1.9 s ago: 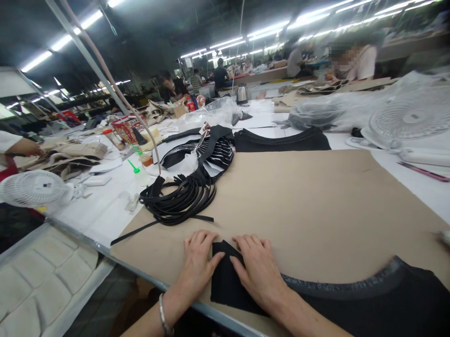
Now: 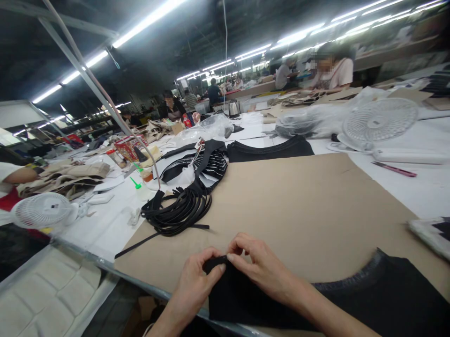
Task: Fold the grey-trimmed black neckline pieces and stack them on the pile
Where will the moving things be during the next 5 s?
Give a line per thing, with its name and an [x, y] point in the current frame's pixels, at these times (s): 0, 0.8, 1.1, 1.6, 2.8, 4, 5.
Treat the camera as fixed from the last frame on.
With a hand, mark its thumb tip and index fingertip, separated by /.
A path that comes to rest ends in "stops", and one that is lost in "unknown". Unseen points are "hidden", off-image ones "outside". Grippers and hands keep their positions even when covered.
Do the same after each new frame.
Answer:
grey-trimmed black neckline piece: [315, 304] [311, 303] [312, 302] [313, 302] [316, 300] [318, 306] [303, 300]
left hand: [225, 263]/[227, 267] [220, 266]/[220, 272] [219, 267]/[221, 272] [222, 271]/[222, 278] [225, 277]/[226, 282] [221, 267]/[220, 267] [212, 266]/[225, 256]
right hand: [232, 256]/[230, 261] [229, 270]/[229, 274] [228, 270]/[231, 276] [228, 272]/[231, 277] [230, 277]/[236, 283] [239, 252]/[235, 268] [247, 275]/[245, 269]

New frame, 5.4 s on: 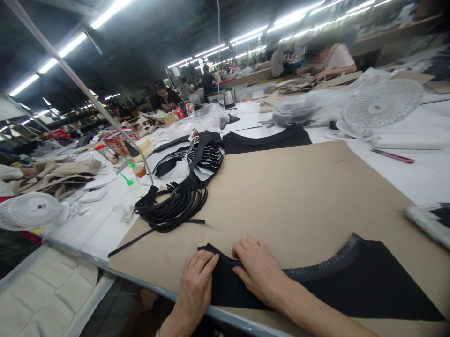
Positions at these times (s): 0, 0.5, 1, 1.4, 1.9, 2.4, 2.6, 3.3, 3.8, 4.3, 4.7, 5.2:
grey-trimmed black neckline piece: [297, 290] [296, 292] [295, 292] [293, 290] [291, 291] [289, 289] [289, 286] [286, 278] [287, 278] [290, 278] stops
left hand: [207, 267]/[220, 256] [214, 273]/[227, 261] [217, 280]/[229, 264] [217, 280]/[230, 267] [230, 270]/[239, 267] [228, 267]/[239, 269] [231, 262]/[243, 266] [236, 268]/[245, 260] [232, 278]/[246, 261] [229, 287]/[244, 265] [233, 282]/[247, 263] [246, 269]/[254, 258]
right hand: [238, 267]/[235, 261] [240, 262]/[235, 261] [237, 257]/[234, 261] [241, 273]/[238, 266] [253, 273]/[246, 271] [256, 272]/[250, 272] [256, 269]/[248, 269] [257, 267]/[251, 272] [259, 272]/[251, 271] [261, 274]/[252, 273] [259, 275]/[253, 274] [275, 275]/[272, 265]

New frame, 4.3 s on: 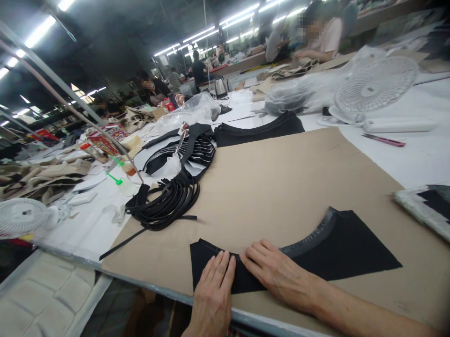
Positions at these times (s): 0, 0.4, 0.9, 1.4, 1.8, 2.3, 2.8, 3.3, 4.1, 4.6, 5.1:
grey-trimmed black neckline piece: [281, 269] [281, 269] [282, 268] [282, 268] [283, 270] [285, 274] [285, 279] [273, 281] [279, 287] stops
left hand: [221, 282]/[236, 260] [224, 277]/[238, 257] [238, 263]/[245, 252] [248, 263]/[260, 261] [253, 270]/[264, 260] [250, 279]/[263, 259] [247, 284]/[255, 264] [258, 271]/[271, 267] [262, 297]/[279, 276] [273, 278]/[280, 265] [279, 278]/[303, 271]
right hand: [252, 266]/[244, 266] [250, 268]/[245, 267] [265, 267]/[263, 257] [269, 260]/[266, 260] [271, 262]/[273, 269] [276, 272]/[275, 274] [280, 275]/[278, 267] [283, 277]/[277, 266] [294, 279]/[295, 285] [300, 288]/[300, 274] [313, 275]/[308, 275]

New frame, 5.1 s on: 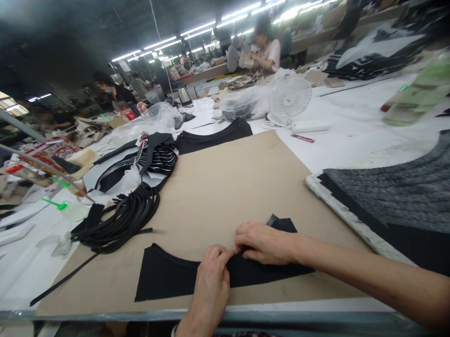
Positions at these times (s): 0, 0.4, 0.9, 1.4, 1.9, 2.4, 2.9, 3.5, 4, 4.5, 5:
grey-trimmed black neckline piece: [217, 275] [219, 274] [215, 279] [211, 282] stops
left hand: [221, 266]/[240, 255] [224, 289]/[237, 264] [220, 283]/[224, 263] [233, 271]/[246, 266] [237, 283]/[247, 263] [241, 279]/[250, 258] [245, 280]/[249, 259] [249, 287]/[248, 266] [218, 289]/[219, 268] [226, 290]/[230, 268] [236, 283]/[243, 266]
right hand: [246, 256]/[242, 257] [251, 262]/[249, 263] [256, 267]/[253, 256] [255, 263]/[251, 262] [261, 262]/[256, 266] [262, 266]/[254, 265] [263, 269]/[255, 267] [264, 271]/[257, 269] [264, 270]/[254, 268] [265, 271]/[255, 268] [266, 267]/[265, 263]

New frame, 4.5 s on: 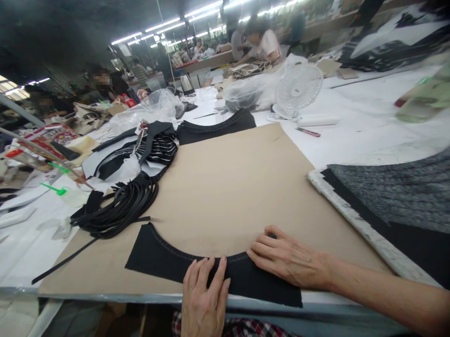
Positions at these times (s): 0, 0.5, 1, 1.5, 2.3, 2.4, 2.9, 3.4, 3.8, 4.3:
left hand: [221, 279]/[226, 258] [232, 272]/[239, 258] [237, 274]/[246, 255] [240, 278]/[246, 258] [239, 277]/[250, 266] [241, 271]/[248, 260] [254, 266]/[264, 252] [257, 271]/[265, 251] [256, 268]/[269, 253] [260, 268]/[274, 249]
right hand: [261, 263]/[251, 260] [262, 260]/[261, 255] [268, 252]/[270, 260] [269, 254]/[267, 259] [270, 253]/[268, 257] [271, 252]/[268, 254] [276, 250]/[276, 255] [283, 251]/[281, 254] [287, 250]/[284, 252] [294, 250]/[286, 250]

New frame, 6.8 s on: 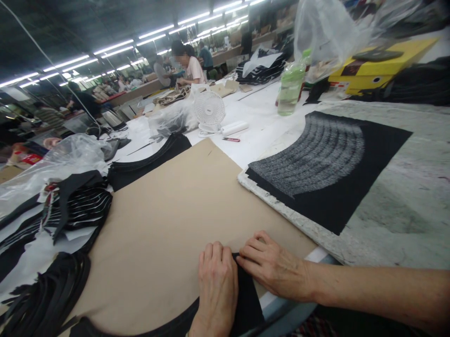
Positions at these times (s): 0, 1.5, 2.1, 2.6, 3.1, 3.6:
grey-trimmed black neckline piece: [162, 333] [156, 333] [157, 327] [158, 326] [158, 334] outside
left hand: [224, 256]/[231, 262] [220, 275]/[230, 248] [219, 276]/[232, 248] [220, 275]/[229, 245] [222, 267]/[233, 245] [212, 294]/[222, 265]
right hand: [248, 266]/[239, 264] [244, 256]/[235, 256] [245, 257]/[235, 256] [244, 258]/[236, 257] [246, 261]/[238, 260] [243, 253]/[230, 251]

